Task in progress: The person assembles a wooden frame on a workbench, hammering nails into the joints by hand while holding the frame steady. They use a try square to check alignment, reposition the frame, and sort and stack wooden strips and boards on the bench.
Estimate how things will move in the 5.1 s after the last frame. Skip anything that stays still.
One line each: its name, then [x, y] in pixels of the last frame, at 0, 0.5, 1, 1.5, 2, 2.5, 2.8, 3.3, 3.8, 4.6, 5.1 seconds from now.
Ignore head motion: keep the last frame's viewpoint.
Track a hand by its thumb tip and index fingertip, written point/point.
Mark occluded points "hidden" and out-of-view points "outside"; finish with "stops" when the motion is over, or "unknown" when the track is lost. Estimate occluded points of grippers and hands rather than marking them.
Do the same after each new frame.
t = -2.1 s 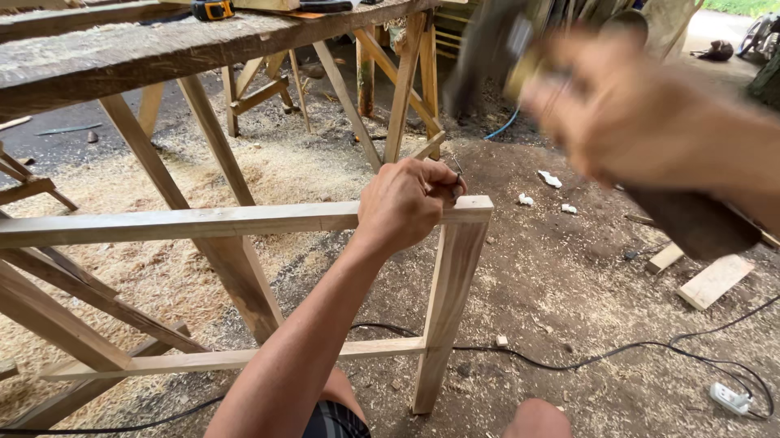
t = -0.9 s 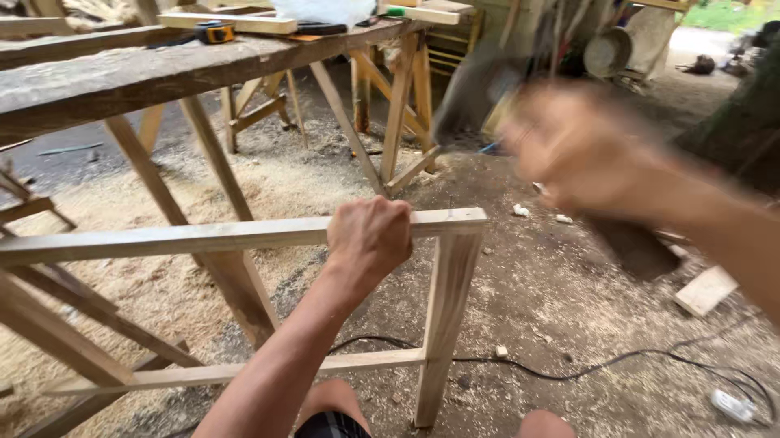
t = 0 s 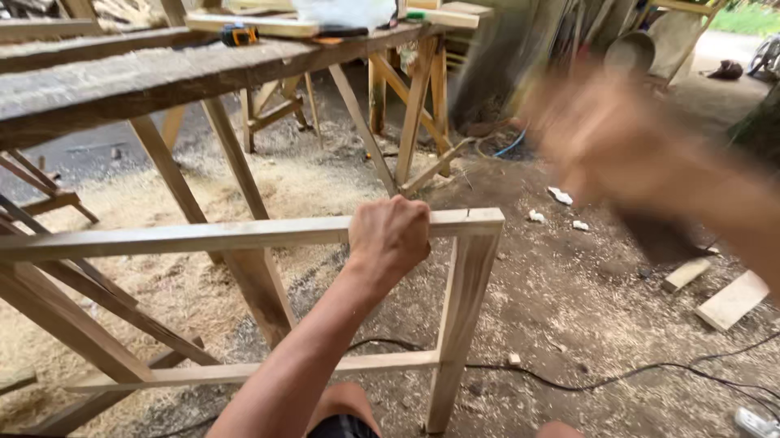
wooden frame: [268, 234] [262, 232] [265, 239] [274, 293] [380, 138] [249, 113] [128, 73] [50, 115] [65, 196] [54, 178] [41, 163]
claw hammer: [567, 140] [632, 95] [530, 170] [575, 279] [722, 315] [466, 160] [328, 78] [215, 100] [211, 142] [277, 143] [275, 111]
left hand: [397, 220]/[399, 238] [398, 214]/[399, 231] [407, 224]/[406, 230] [408, 296]/[408, 290] [372, 46]/[375, 58] outside outside outside outside [104, 191]/[117, 144] [83, 168]/[116, 143]
right hand: [525, 129]/[524, 103] [546, 91]/[549, 72] [491, 181]/[511, 149] [541, 260]/[558, 268] [661, 284]/[671, 295] [454, 119]/[446, 124] [316, 32]/[318, 64] [182, 63]/[191, 89] [180, 116]/[202, 139] [241, 138]/[253, 156] [264, 112]/[272, 114]

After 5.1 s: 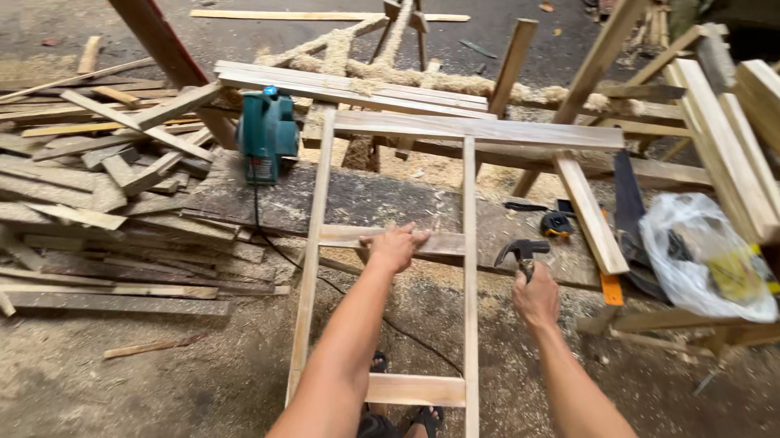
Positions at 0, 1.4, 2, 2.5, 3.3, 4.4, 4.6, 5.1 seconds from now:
wooden frame: [390, 241] [400, 238] stops
claw hammer: [529, 274] [524, 256] stops
left hand: [402, 250]/[428, 234] [396, 226]/[383, 198] [388, 231]/[376, 201] [395, 228]/[383, 198] stops
right hand: [520, 272]/[528, 269] [510, 254]/[524, 241] stops

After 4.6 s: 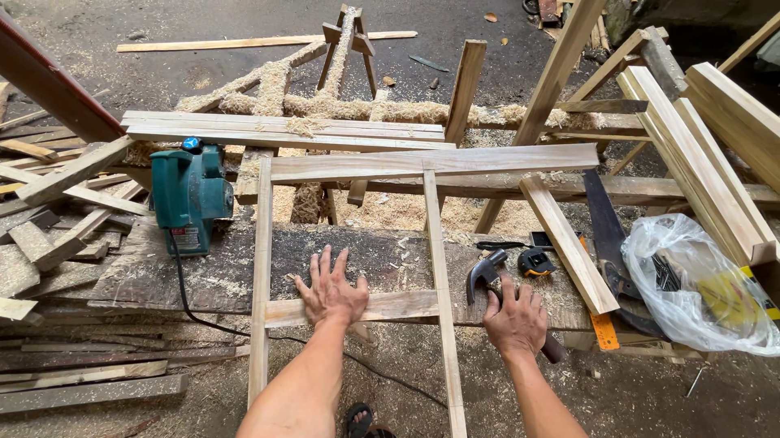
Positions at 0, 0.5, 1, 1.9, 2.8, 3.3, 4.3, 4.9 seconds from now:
left hand: [360, 283]/[342, 249] [358, 283]/[339, 247] [352, 280]/[335, 248] [389, 305]/[382, 273] [734, 409]/[726, 388] outside/[778, 299] [499, 265]/[486, 249] [420, 261]/[409, 247]
right hand: [492, 296]/[506, 277] [491, 295]/[506, 278] [485, 298]/[498, 276] [458, 403]/[455, 392] outside [769, 353]/[750, 340] [547, 198]/[531, 197] [429, 161]/[442, 156]

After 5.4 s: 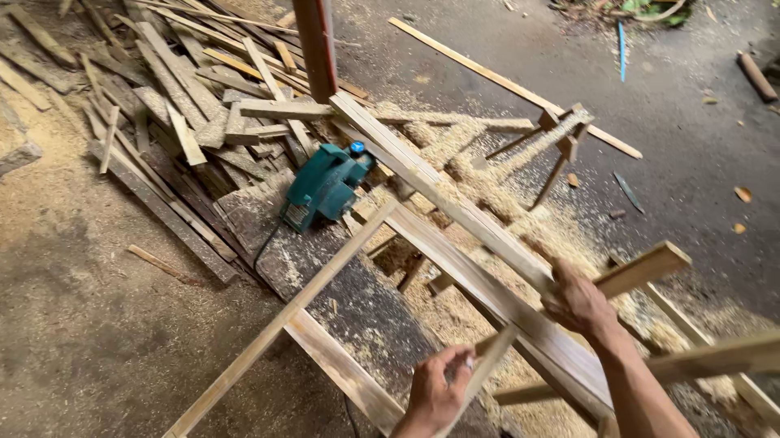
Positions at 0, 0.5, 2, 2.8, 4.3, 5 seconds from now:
long thin wooden strip: [448, 197] [515, 314] outside outside outside outside
left hand: [465, 365]/[470, 358] [529, 314]/[532, 316] outside outside outside outside
right hand: [552, 290]/[558, 286] outside outside outside outside outside

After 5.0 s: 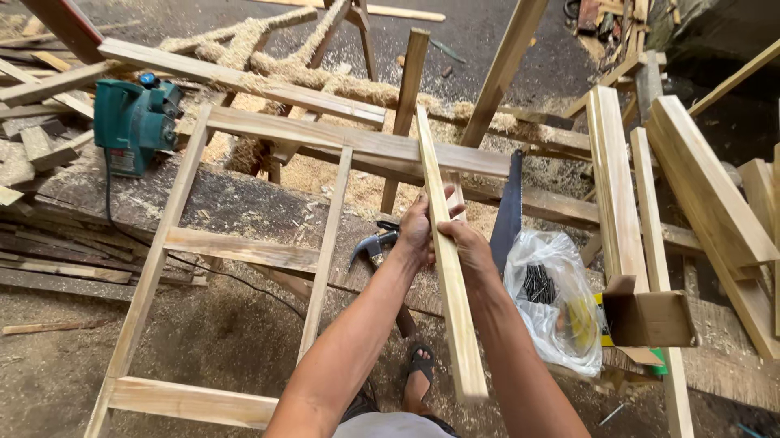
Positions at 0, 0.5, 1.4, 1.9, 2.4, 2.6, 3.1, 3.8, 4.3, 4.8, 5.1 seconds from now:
long thin wooden strip: [444, 243] [439, 232] [550, 252] [524, 252] stops
small bunch of nails: hidden hidden hidden hidden hidden hidden hidden [608, 316] [624, 316] [537, 241] [441, 219]
left hand: [428, 193]/[447, 186] [423, 187]/[439, 177] [507, 264]/[511, 252] [468, 261]/[471, 252] [506, 281]/[507, 275] [509, 277]/[511, 271] [560, 310]/[584, 299] [553, 287]/[561, 282] [613, 313]/[616, 305] [545, 233]/[552, 237] [445, 216]/[452, 215]
right hand: [444, 224]/[437, 231] [437, 207]/[429, 217] [513, 298]/[520, 296] [507, 269]/[511, 269] [523, 294]/[526, 303] [530, 295]/[535, 299] [596, 322]/[603, 312] [614, 321]/[609, 322] [635, 330]/[630, 330] [552, 271]/[552, 269] [515, 245]/[532, 243]

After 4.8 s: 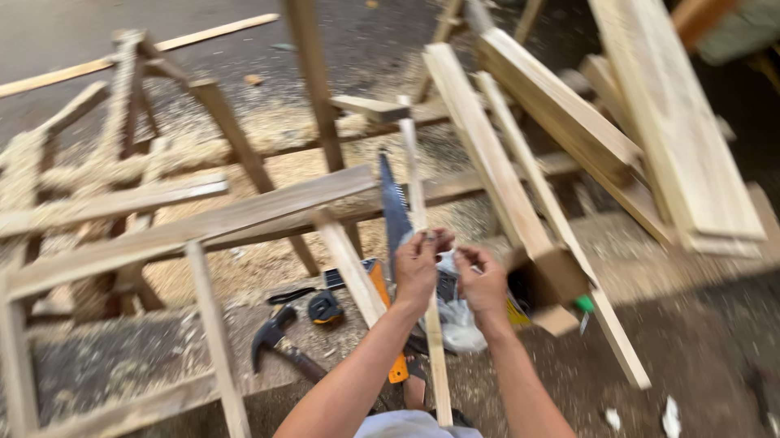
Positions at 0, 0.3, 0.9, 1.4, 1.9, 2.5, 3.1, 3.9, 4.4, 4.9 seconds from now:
wooden frame: [134, 408] [134, 408] [132, 416] [160, 408] outside outside [294, 436] [298, 400] [284, 400] outside
long thin wooden strip: [424, 262] [423, 256] [337, 369] stops
small bunch of nails: [430, 241] [329, 266] hidden hidden hidden hidden hidden hidden hidden outside
left hand: [433, 232]/[443, 229] [332, 261]/[338, 256] [152, 393]/[157, 370] [206, 396]/[187, 374] outside/[218, 427] outside [266, 435]/[276, 432] [265, 405]/[272, 401] [258, 437]/[269, 425] outside
right hand: [459, 259]/[461, 253] [421, 243]/[435, 233] [258, 398]/[283, 389] [275, 386]/[283, 393] [276, 437]/[286, 436] outside [336, 417]/[341, 415] [335, 392]/[335, 381] [308, 396]/[310, 373] [343, 417]/[345, 410]

